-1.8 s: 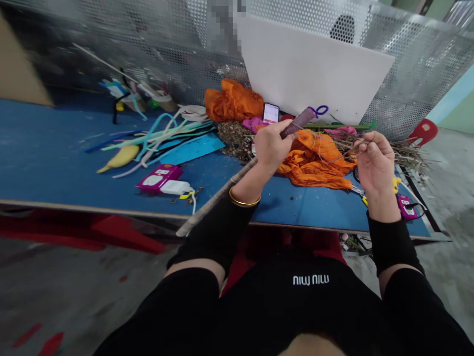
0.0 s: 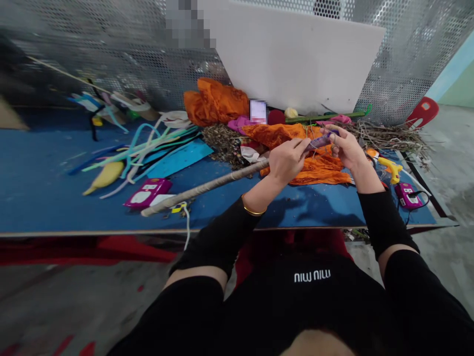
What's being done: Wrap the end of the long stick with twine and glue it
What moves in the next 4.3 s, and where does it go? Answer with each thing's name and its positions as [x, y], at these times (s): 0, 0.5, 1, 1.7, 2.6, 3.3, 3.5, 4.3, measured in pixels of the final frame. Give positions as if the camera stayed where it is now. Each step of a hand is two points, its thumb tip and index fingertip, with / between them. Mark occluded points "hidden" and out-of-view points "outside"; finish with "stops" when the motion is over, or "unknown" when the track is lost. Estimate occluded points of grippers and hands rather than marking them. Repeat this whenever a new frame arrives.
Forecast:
long stick with purple looped end: [248, 170] [243, 176] [250, 178] [236, 168] [226, 151] [241, 169] [240, 172] [249, 172]
thin twine: [317, 144] [313, 147] [306, 154] [293, 142] [323, 148] [296, 157] [305, 157] [308, 146]
left hand: [304, 150]/[309, 139] [305, 152]/[308, 141] [297, 157]/[305, 144] [288, 141]/[291, 123] [283, 124]/[284, 107] [296, 143]/[300, 124] [300, 144]/[303, 128] [302, 149]/[310, 132]
right hand: [328, 134]/[328, 128] [312, 136]/[320, 143] [302, 160]/[302, 161] [309, 160]/[316, 146] [363, 160]/[360, 158] [313, 150]/[310, 158] [322, 152]/[319, 163] [342, 142]/[332, 163]

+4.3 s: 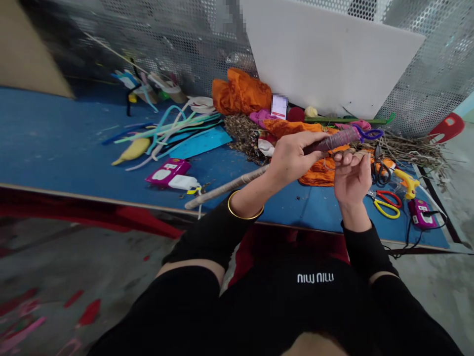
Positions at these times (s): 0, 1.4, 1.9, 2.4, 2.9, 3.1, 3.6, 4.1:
long stick with purple looped end: [268, 168] [254, 187] [238, 186] [223, 173] [226, 169] [218, 168] [222, 170] [228, 164]
thin twine: [330, 150] [324, 144] [321, 146] [329, 154] [318, 151] [300, 153] [296, 137] [299, 137]
left hand: [323, 153]/[333, 136] [320, 194]/[320, 187] [314, 186]/[318, 179] [292, 150]/[297, 136] [288, 137]/[293, 123] [272, 128]/[274, 113] [282, 136]/[290, 120] [289, 130]/[293, 114]
right hand: [368, 151]/[352, 170] [314, 142]/[322, 159] [313, 173]/[324, 184] [329, 178]/[325, 180] [329, 161]/[324, 159] [331, 155]/[328, 153] [297, 149]/[295, 147] [295, 176]/[300, 180]

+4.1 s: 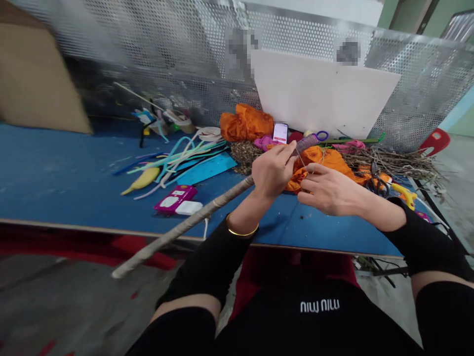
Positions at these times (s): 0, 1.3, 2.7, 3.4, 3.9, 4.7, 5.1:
long stick with purple looped end: [237, 189] [260, 178] [248, 190] [259, 194] [264, 183] [264, 177] [263, 176]
thin twine: [302, 161] [343, 158] [320, 168] [314, 172] [312, 166] [311, 167] [321, 170]
left hand: [292, 155]/[295, 141] [319, 156]/[324, 145] [310, 169]/[315, 158] [308, 170]/[312, 158] [308, 161]/[311, 149] [301, 154]/[304, 143] [295, 153]/[298, 147]
right hand: [300, 197]/[304, 200] [345, 148]/[349, 137] [310, 169]/[312, 170] [313, 175]/[313, 174] [320, 175]/[317, 173] [311, 177]/[309, 189] [339, 183]/[338, 194]

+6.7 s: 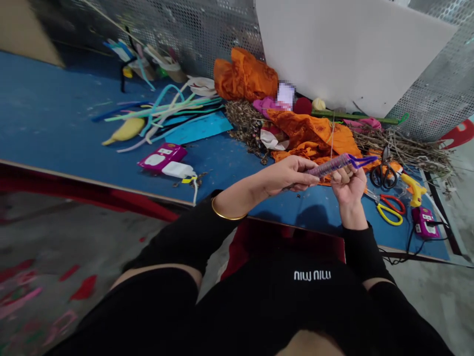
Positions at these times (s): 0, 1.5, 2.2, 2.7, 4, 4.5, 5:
long stick with purple looped end: [285, 183] [267, 203] [268, 195] [265, 197] [283, 193] [279, 189] [281, 189]
thin twine: [332, 146] [332, 161] [325, 182] [337, 187] [326, 194] [315, 191] [315, 189]
yellow hot glue gun: [413, 187] [413, 187] [413, 187] [413, 187] [415, 190] [415, 186] [423, 189]
left hand: [323, 187]/[320, 182] [320, 196]/[309, 201] [318, 175]/[322, 167] [318, 179]/[322, 171] [315, 187]/[308, 188] [314, 178]/[316, 177] [311, 181]/[320, 171]
right hand: [350, 157]/[354, 175] [304, 196]/[310, 207] [328, 197]/[320, 211] [314, 204]/[314, 219] [412, 189]/[422, 194] [416, 195]/[417, 198] [425, 194]/[415, 192]

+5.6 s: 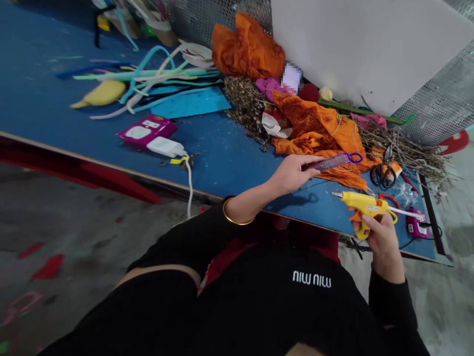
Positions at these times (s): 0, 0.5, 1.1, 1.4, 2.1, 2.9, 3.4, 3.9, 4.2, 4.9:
thin twine: [326, 178] [328, 179] hidden hidden hidden [322, 182] [324, 185] [326, 188] [332, 186] hidden
yellow hot glue gun: [364, 205] [352, 199] [346, 197] [345, 196] [345, 197] [345, 198] [368, 198] [413, 187] stops
right hand: [360, 215]/[358, 208] [340, 209]/[342, 198] [336, 206]/[338, 191] [335, 207]/[339, 190] [336, 208]/[344, 189] [335, 208]/[343, 190] [358, 202]/[353, 205] [401, 192]/[413, 191] [404, 194]/[413, 196] [406, 194]/[423, 197]

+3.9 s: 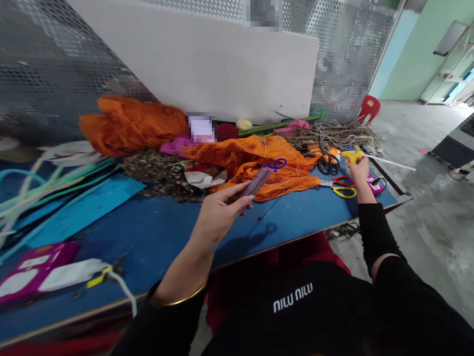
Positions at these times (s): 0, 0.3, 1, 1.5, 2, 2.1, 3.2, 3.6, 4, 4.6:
long stick with purple looped end: [222, 220] [226, 215] [226, 225] [229, 225] [232, 220] [229, 225] [218, 241] [219, 238] [221, 237] [228, 236]
thin twine: [276, 202] [281, 197] hidden hidden hidden hidden [271, 171] [292, 175] [298, 174] [307, 176]
yellow hot glue gun: [353, 155] [357, 158] [356, 156] [354, 152] [354, 159] [352, 160] [340, 166] stops
left hand: [256, 197]/[253, 181] [260, 197]/[256, 183] [265, 196]/[266, 182] [265, 196]/[266, 183] [269, 198]/[268, 185] [271, 198]/[270, 186] [281, 203]/[288, 189] [279, 198]/[281, 188] [283, 198]/[280, 193] [288, 201]/[280, 196]
right hand: [348, 164]/[356, 158] [352, 164]/[360, 162] [353, 164]/[365, 158] [356, 158]/[364, 153] [360, 165]/[362, 165] [360, 166]/[363, 164] [265, 180]/[279, 186] [284, 206]/[288, 206] [294, 208]/[298, 210] [298, 201]/[295, 203]

